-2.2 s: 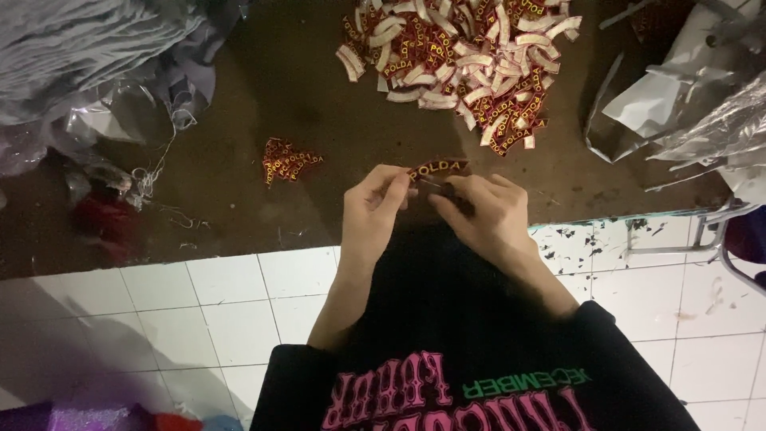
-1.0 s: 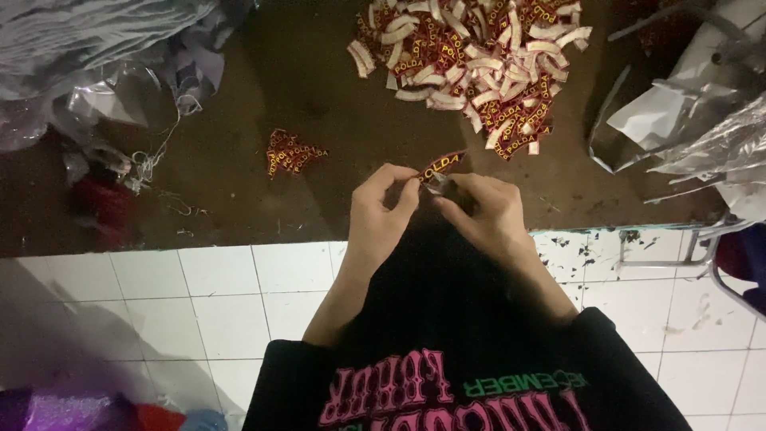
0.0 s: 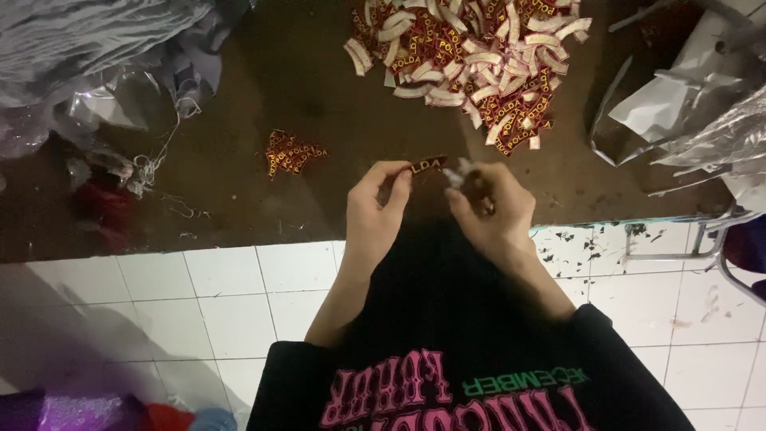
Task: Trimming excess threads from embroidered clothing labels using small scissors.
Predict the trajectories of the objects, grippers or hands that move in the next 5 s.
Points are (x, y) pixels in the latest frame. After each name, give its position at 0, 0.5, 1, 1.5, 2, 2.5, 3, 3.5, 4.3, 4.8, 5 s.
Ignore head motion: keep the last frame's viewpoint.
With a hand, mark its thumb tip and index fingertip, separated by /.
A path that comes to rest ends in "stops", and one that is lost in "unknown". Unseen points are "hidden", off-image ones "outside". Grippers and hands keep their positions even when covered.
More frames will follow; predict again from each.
maroon POLDA embroidered label: (424, 165) (425, 172) (426, 179) (427, 170) (428, 169) (427, 169) (436, 176) (426, 166) (430, 170) (423, 171) (411, 167)
small thread snips: (468, 186) (442, 178) (439, 182) (448, 187) (451, 188) (449, 191) (445, 191) (464, 200) (460, 182) (473, 172) (472, 180)
left hand: (406, 174)/(415, 171) (413, 180)/(423, 178) (417, 183)/(429, 180) (411, 180)/(423, 176) (410, 178)/(423, 173) (412, 182)/(422, 175) (416, 183)/(429, 182) (412, 185)/(420, 180) (416, 185)/(419, 185) (407, 182)/(413, 182) (394, 177)/(401, 176)
right hand: (450, 193)/(470, 173) (430, 190)/(446, 169) (440, 187)/(434, 186) (435, 205)/(444, 183) (438, 201)/(448, 183) (441, 203)/(447, 186) (432, 202)/(445, 187) (426, 199)/(433, 173) (439, 181)/(437, 185) (437, 171)/(434, 169) (449, 177)/(446, 173)

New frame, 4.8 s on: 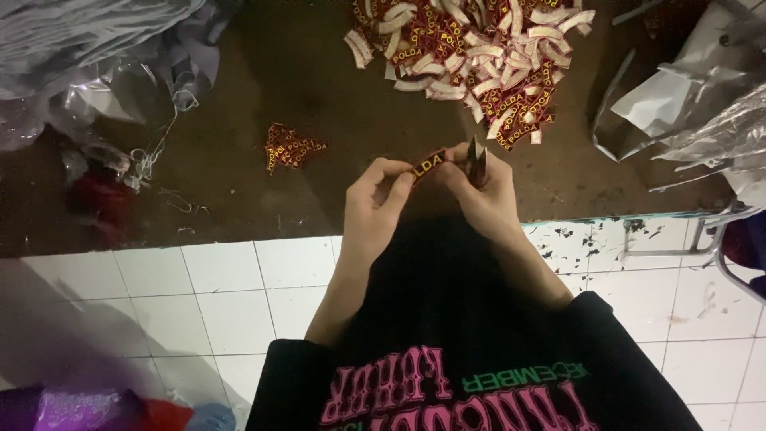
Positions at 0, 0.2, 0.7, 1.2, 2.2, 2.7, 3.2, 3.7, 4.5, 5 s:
maroon POLDA embroidered label: (426, 164) (414, 159) (417, 163) (415, 160) (418, 160) (421, 165) (424, 164) (431, 174) (425, 171) (430, 180)
small thread snips: (476, 165) (475, 174) (454, 177) (466, 179) (442, 185) (454, 178) (449, 187) (453, 182) (475, 191) (478, 165)
left hand: (409, 175)/(416, 175) (397, 170)/(404, 169) (398, 170)/(409, 167) (399, 170)/(403, 167) (405, 170)/(407, 180) (407, 170)/(414, 177) (406, 174)/(413, 174) (419, 182)/(427, 180) (411, 184)/(420, 179) (432, 189)/(434, 185)
right hand: (440, 164)/(437, 162) (452, 170)/(448, 166) (443, 194)/(451, 170) (450, 198)/(463, 169) (425, 194)/(445, 175) (440, 189)/(448, 173) (436, 201)/(449, 178) (443, 188)/(444, 177) (437, 193)/(448, 165) (445, 176)/(444, 169)

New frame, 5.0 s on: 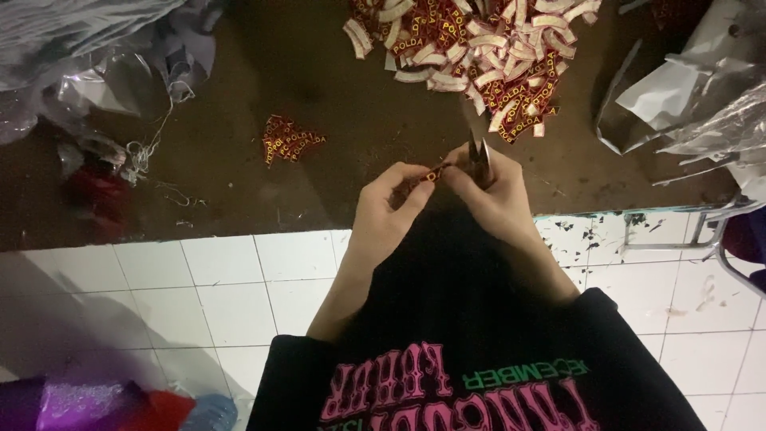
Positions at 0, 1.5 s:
maroon POLDA embroidered label: (431, 175) (417, 161)
small thread snips: (480, 160) (442, 178)
left hand: (433, 185)/(435, 180) (410, 173)/(416, 164)
right hand: (446, 171)/(445, 164) (431, 191)/(438, 172)

